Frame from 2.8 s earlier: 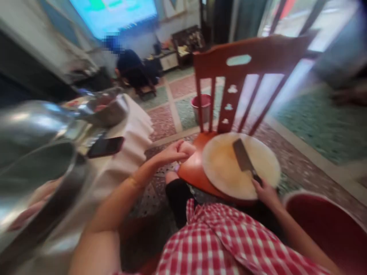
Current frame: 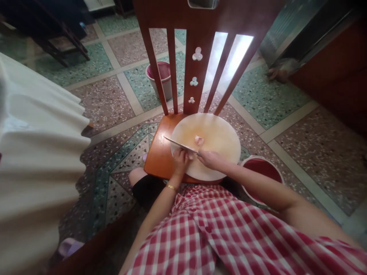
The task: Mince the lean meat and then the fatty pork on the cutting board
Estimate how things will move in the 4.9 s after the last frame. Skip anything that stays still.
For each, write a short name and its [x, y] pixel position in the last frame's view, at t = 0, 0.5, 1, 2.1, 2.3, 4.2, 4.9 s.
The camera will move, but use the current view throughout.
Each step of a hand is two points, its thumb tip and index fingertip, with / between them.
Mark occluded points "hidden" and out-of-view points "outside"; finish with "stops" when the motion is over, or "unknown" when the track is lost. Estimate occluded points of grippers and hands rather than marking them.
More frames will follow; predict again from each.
steel cleaver: [182, 146] [177, 148] [197, 150] [203, 146] [209, 144] [205, 150] [199, 151]
left hand: [185, 153]/[186, 151] [187, 158]/[188, 153] [186, 158]/[188, 155] [188, 157]/[190, 149] [188, 153]/[186, 146] [177, 152]/[180, 149] [193, 154]/[195, 151]
right hand: [198, 157]/[200, 154] [193, 163]/[186, 157] [213, 165]/[209, 163] [218, 162]/[220, 162] [222, 162]/[223, 162] [215, 166]/[214, 168] [218, 167]/[219, 167]

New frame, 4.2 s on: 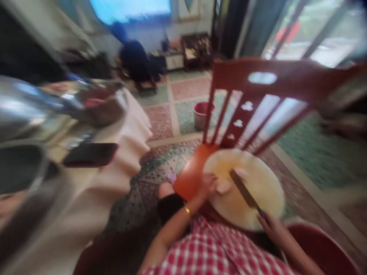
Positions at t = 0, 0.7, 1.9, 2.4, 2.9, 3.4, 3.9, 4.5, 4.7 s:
steel cleaver: [244, 191] [239, 190] [234, 186] [243, 190] [234, 187] [240, 189] [237, 191] [228, 184] [237, 183]
piece of fatty pork: [222, 186] [230, 186] [230, 186] [230, 185] [228, 186] [229, 187] [226, 187] stops
left hand: [215, 182]/[218, 181] [231, 191]/[233, 189] [230, 191]/[231, 189] [231, 191]/[231, 187] [230, 191]/[231, 190] stops
right hand: [257, 215]/[255, 218] [261, 217]/[262, 217] [251, 207]/[252, 206] [265, 219]/[265, 218] [253, 211]/[253, 209] [263, 216]/[263, 215] [258, 216]/[257, 213] [249, 209]/[249, 206] [254, 207]/[253, 203]

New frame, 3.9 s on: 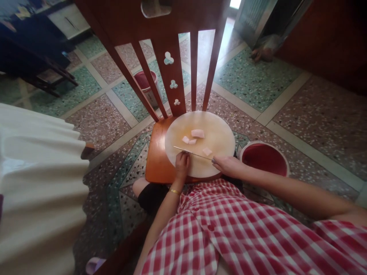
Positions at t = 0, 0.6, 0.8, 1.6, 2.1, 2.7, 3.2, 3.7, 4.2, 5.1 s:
steel cleaver: [193, 153] [185, 151] [191, 146] [183, 152] [182, 151] [190, 154] [195, 151] [191, 155] [194, 155] [184, 154]
right hand: [212, 164]/[212, 161] [206, 162]/[206, 159] [208, 158]/[208, 155] [202, 162]/[204, 159] [202, 160]/[203, 158] [209, 165]/[209, 161] [213, 163]/[213, 159] [210, 167]/[211, 164] [214, 164]/[214, 163] [203, 164]/[204, 161]

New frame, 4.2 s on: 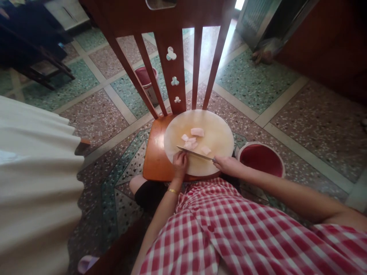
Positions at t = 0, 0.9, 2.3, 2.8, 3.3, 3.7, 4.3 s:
steel cleaver: [194, 153] [184, 152] [190, 151] [188, 153] [190, 152] [187, 148] [181, 150]
right hand: [213, 163]/[214, 161] [202, 162]/[204, 159] [208, 161]/[208, 159] [206, 164]/[205, 157] [207, 164]/[207, 160] [204, 160]/[205, 157] [199, 161]/[199, 155]

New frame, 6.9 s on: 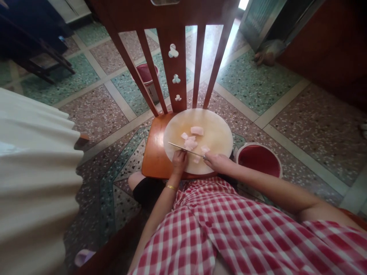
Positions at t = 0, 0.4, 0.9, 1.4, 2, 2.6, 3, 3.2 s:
steel cleaver: [186, 150] [182, 147] [201, 166] [199, 151] [200, 146] stops
piece of fatty pork: [184, 151] [184, 151] [190, 146] [193, 141] [199, 139] stops
piece of fatty pork: [197, 131] [197, 131] [197, 131] [194, 140] [190, 151] [190, 148] stops
left hand: [186, 154]/[187, 152] [187, 154]/[188, 152] [187, 129]/[188, 125] unknown
right hand: [205, 161]/[207, 158] [199, 157]/[200, 154] [226, 167]/[226, 166] [221, 157]/[220, 157] [216, 160]/[217, 160] [219, 164]/[220, 165] stops

